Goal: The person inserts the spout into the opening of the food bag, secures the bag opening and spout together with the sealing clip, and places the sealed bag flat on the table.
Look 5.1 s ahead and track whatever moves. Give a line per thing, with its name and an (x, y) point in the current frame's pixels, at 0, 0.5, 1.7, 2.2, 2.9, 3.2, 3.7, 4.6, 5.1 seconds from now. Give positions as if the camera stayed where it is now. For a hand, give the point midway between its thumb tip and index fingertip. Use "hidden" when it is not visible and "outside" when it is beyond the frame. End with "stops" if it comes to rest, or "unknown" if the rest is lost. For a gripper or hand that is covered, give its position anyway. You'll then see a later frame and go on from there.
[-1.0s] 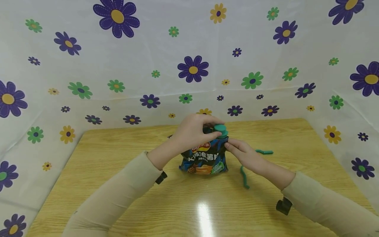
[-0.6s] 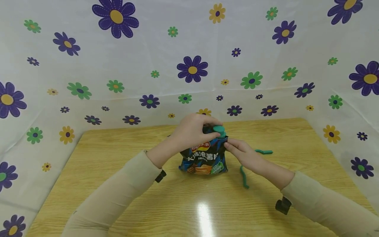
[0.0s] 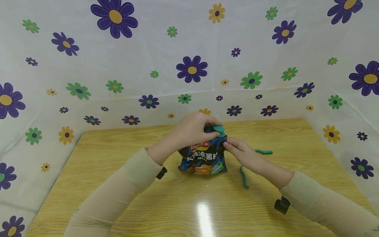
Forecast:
teal hinged sealing clip: (242, 171) (242, 171) (242, 171) (242, 171) (242, 171) (242, 171) (242, 171) (242, 171) (247, 152)
right hand: (212, 141) (212, 141) (213, 140) (214, 140) (225, 142) (232, 142) (241, 144) (240, 148) (234, 149)

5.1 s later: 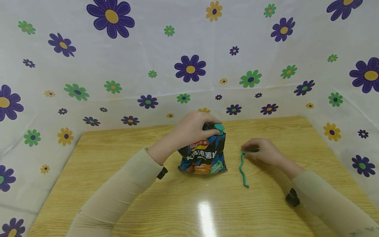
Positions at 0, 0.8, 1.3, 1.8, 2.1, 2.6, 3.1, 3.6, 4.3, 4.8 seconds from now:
teal hinged sealing clip: (245, 153) (245, 153) (246, 153) (249, 153) (253, 152) (256, 144) (259, 132) (259, 129) (247, 135) (241, 136)
right hand: (234, 149) (234, 151) (236, 150) (238, 151) (242, 150) (247, 141) (250, 130) (249, 126) (237, 130) (232, 131)

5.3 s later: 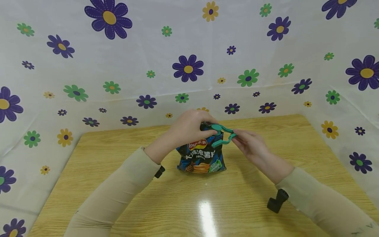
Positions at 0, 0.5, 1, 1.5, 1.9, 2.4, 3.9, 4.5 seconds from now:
teal hinged sealing clip: (229, 134) (223, 135) (221, 136) (220, 137) (218, 137) (217, 137) (215, 137) (214, 137)
right hand: (226, 130) (221, 129) (221, 129) (221, 130) (219, 132) (218, 131) (215, 133) (216, 134)

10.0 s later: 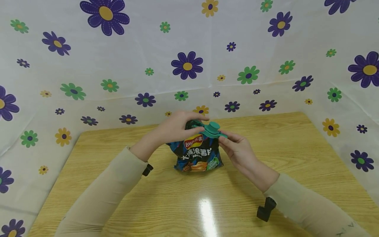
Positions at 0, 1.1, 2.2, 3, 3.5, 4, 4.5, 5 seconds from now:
left hand: (200, 125) (198, 128) (193, 121) (192, 121) (192, 122) (196, 128) stops
right hand: (214, 133) (209, 133) (211, 134) (209, 134) (207, 133) (207, 133) (207, 134) (204, 136)

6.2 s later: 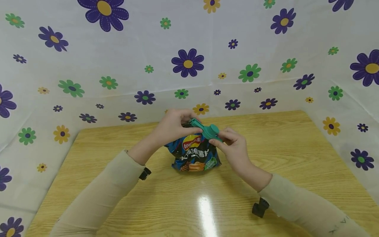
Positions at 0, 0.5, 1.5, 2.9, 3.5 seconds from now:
left hand: (195, 127) (196, 125) (195, 127) (187, 127) (177, 128)

